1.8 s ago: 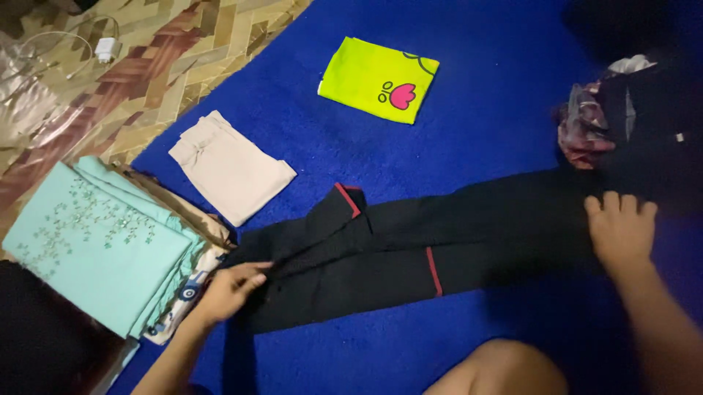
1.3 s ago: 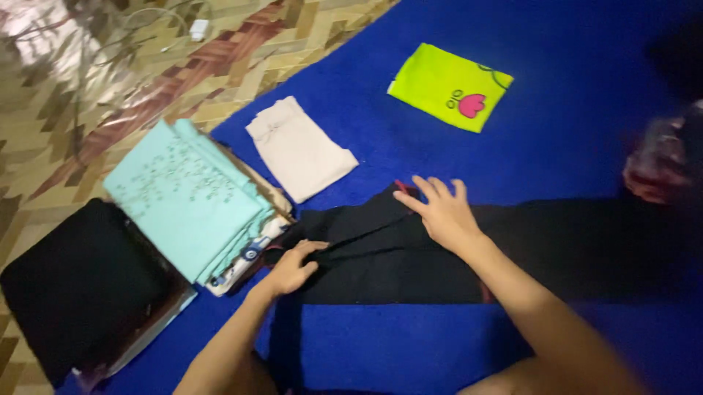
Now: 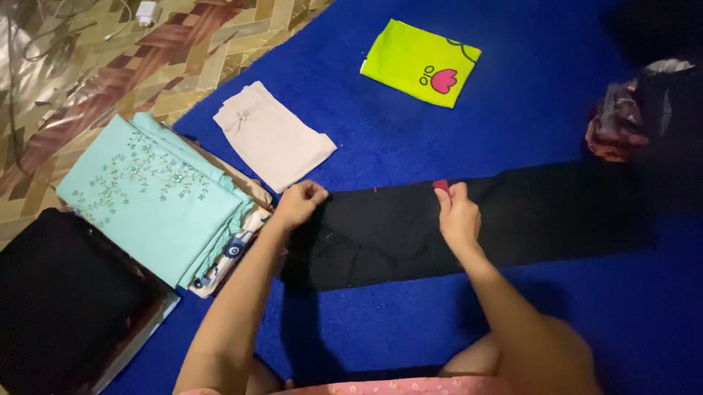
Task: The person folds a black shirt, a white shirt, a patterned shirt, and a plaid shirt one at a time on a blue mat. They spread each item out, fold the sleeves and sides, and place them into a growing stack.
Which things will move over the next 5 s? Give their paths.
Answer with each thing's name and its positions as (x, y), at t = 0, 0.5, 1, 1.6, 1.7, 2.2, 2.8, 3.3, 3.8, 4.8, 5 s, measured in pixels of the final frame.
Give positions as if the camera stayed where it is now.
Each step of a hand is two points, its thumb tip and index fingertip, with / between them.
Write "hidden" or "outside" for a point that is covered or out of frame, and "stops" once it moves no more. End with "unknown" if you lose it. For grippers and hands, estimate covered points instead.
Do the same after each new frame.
black shirt with red trim and white letters: (456, 225) (440, 226) (443, 217) (445, 223) (443, 227) (377, 240) (363, 227) (376, 220) (368, 226) outside outside
left hand: (330, 197)/(326, 200) (421, 252)/(401, 205) (433, 248)/(413, 194) (483, 248)/(472, 217) (470, 224)/(471, 220) (298, 220)/(323, 222) (307, 235)/(287, 213) (386, 209)/(372, 181) (350, 217)/(320, 211) (112, 301)/(165, 264) outside
right hand: (438, 190)/(448, 190) (427, 211)/(434, 185) (571, 174)/(592, 167) (609, 184)/(598, 188) (590, 180)/(579, 178) (314, 262)/(315, 220) (398, 230)/(404, 202) (400, 212)/(402, 184) (414, 198)/(420, 196) (321, 335)/(317, 288) outside/(197, 342)

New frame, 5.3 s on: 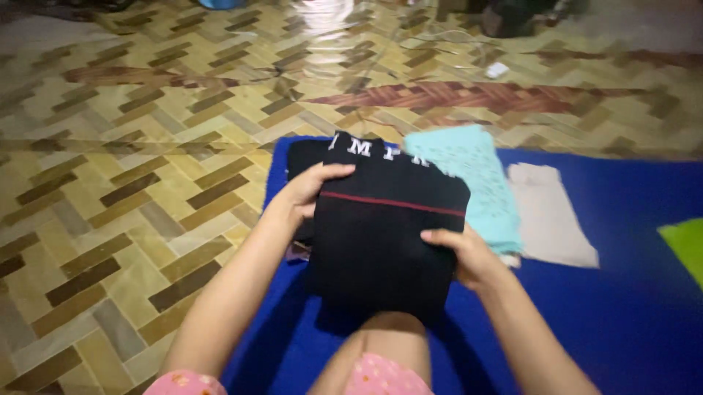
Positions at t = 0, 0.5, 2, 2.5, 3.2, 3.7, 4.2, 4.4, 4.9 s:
black shirt with red trim and white letters: (387, 228) (339, 182) (334, 193) stops
left hand: (351, 166)/(364, 166) (303, 147)/(299, 148) (371, 156)/(355, 120) (601, 187)/(612, 115) outside outside outside outside outside
right hand: (428, 235)/(420, 213) (363, 178)/(376, 169) (376, 195)/(389, 161) (618, 192)/(683, 146) outside outside outside outside outside

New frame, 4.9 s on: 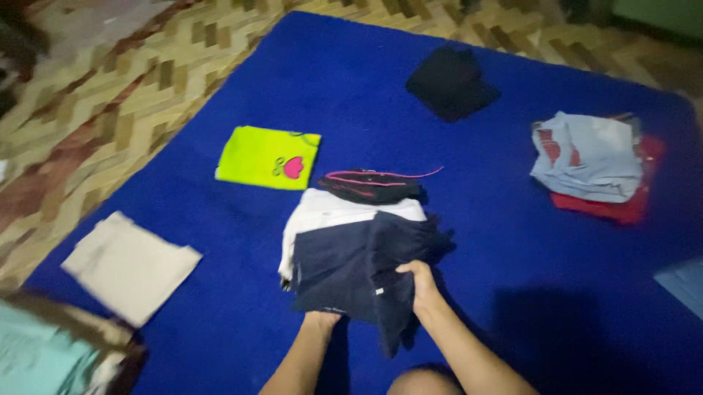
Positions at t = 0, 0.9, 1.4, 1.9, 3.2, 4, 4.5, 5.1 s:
navy shorts: (362, 269) (350, 330) (342, 382) (303, 233) (265, 355) (305, 337) (322, 310) (358, 287)
white collared printed shirt: (330, 214) (199, 364) stops
pile of patterned clothes: (341, 258) outside stops
black garment with pink drawstring: (371, 187) (316, 242) stops
left hand: (322, 251)/(355, 259) (220, 392)/outside outside/(264, 355) outside outside outside (294, 325)/(289, 317) (315, 278)/(287, 278)
right hand: (405, 265)/(390, 256) (364, 320)/(379, 291) outside/(237, 381) unknown

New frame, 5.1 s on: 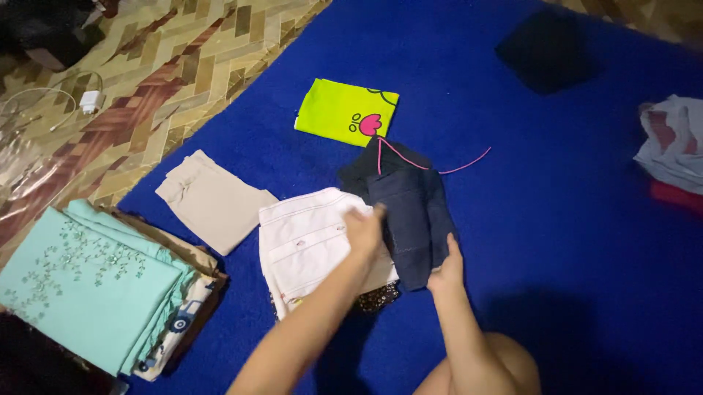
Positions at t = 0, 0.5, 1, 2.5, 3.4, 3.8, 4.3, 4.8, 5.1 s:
navy shorts: (415, 225) (402, 227) (247, 314) (21, 297) (79, 320) stops
white collared printed shirt: (313, 241) (313, 241) (313, 241) (313, 241) (329, 252) (333, 229) outside outside outside
left hand: (381, 205)/(351, 205) (384, 221)/(404, 216) (169, 319)/(220, 296) (73, 312)/outside (279, 318)/(266, 300) (285, 311)/(352, 304) (244, 347)/(287, 308) (214, 376)/(224, 297) (191, 392)/(192, 333)
right hand: (450, 235)/(430, 229) (438, 234)/(437, 237) (301, 302)/(291, 282) (127, 291)/(96, 264) (302, 266)/(307, 243) (389, 219)/(381, 202) (410, 310)/(444, 244) (329, 338)/(337, 323) (307, 301)/(329, 278)

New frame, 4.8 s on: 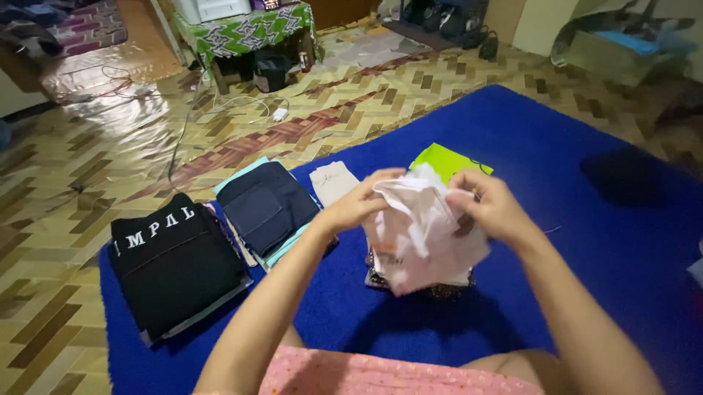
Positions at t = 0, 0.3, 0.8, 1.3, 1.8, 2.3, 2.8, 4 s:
white collared printed shirt: (423, 230) (425, 172) (402, 191) (398, 175) (435, 170) (448, 206) (424, 252) (428, 241)
left hand: (392, 201)/(403, 177) (386, 200)/(392, 180) (365, 114)/(347, 103) (312, 120)/(299, 114) (334, 86)/(332, 86) (391, 125)/(392, 121) (381, 307)/(402, 272) (362, 224)/(370, 235)
right hand: (450, 196)/(453, 195) (476, 135)/(482, 134) (483, 148)/(488, 142) (491, 125)/(498, 114) (576, 107)/(577, 106) (474, 242)/(474, 237) (392, 287)/(394, 269) (498, 246)/(495, 250)

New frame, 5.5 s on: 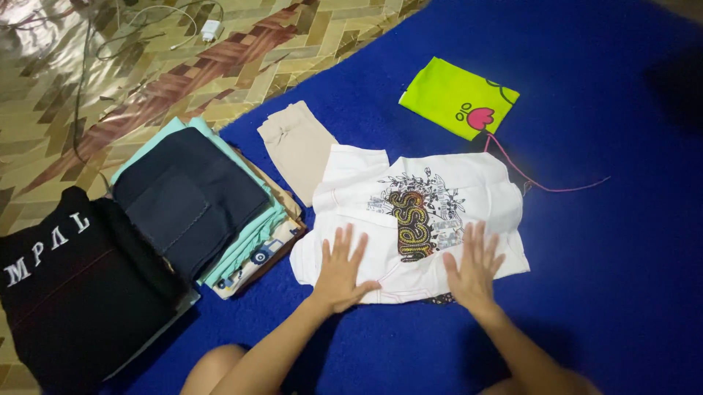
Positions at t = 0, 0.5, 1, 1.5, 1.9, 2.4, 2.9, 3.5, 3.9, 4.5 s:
white collared printed shirt: (412, 225) (412, 224) (414, 219) (414, 237) (415, 241) (420, 245) (355, 259) (355, 254) (245, 314) (94, 366)
left hand: (379, 280)/(362, 232) (340, 150)/(333, 167) (339, 161)/(339, 162) (331, 286)/(355, 274) (400, 252)/(389, 218) (424, 256)/(416, 226) (286, 241)/(310, 239) (356, 251)/(339, 239) (190, 289)/(237, 263) outside/(14, 340)
right hand: (440, 257)/(462, 226) (410, 175)/(423, 128) (467, 180)/(468, 161) (515, 231)/(511, 222) (491, 212)/(500, 229) (485, 222)/(491, 194) (312, 273)/(322, 246) (372, 256)/(391, 236) (274, 389)/(243, 362) (139, 334)/(146, 311)

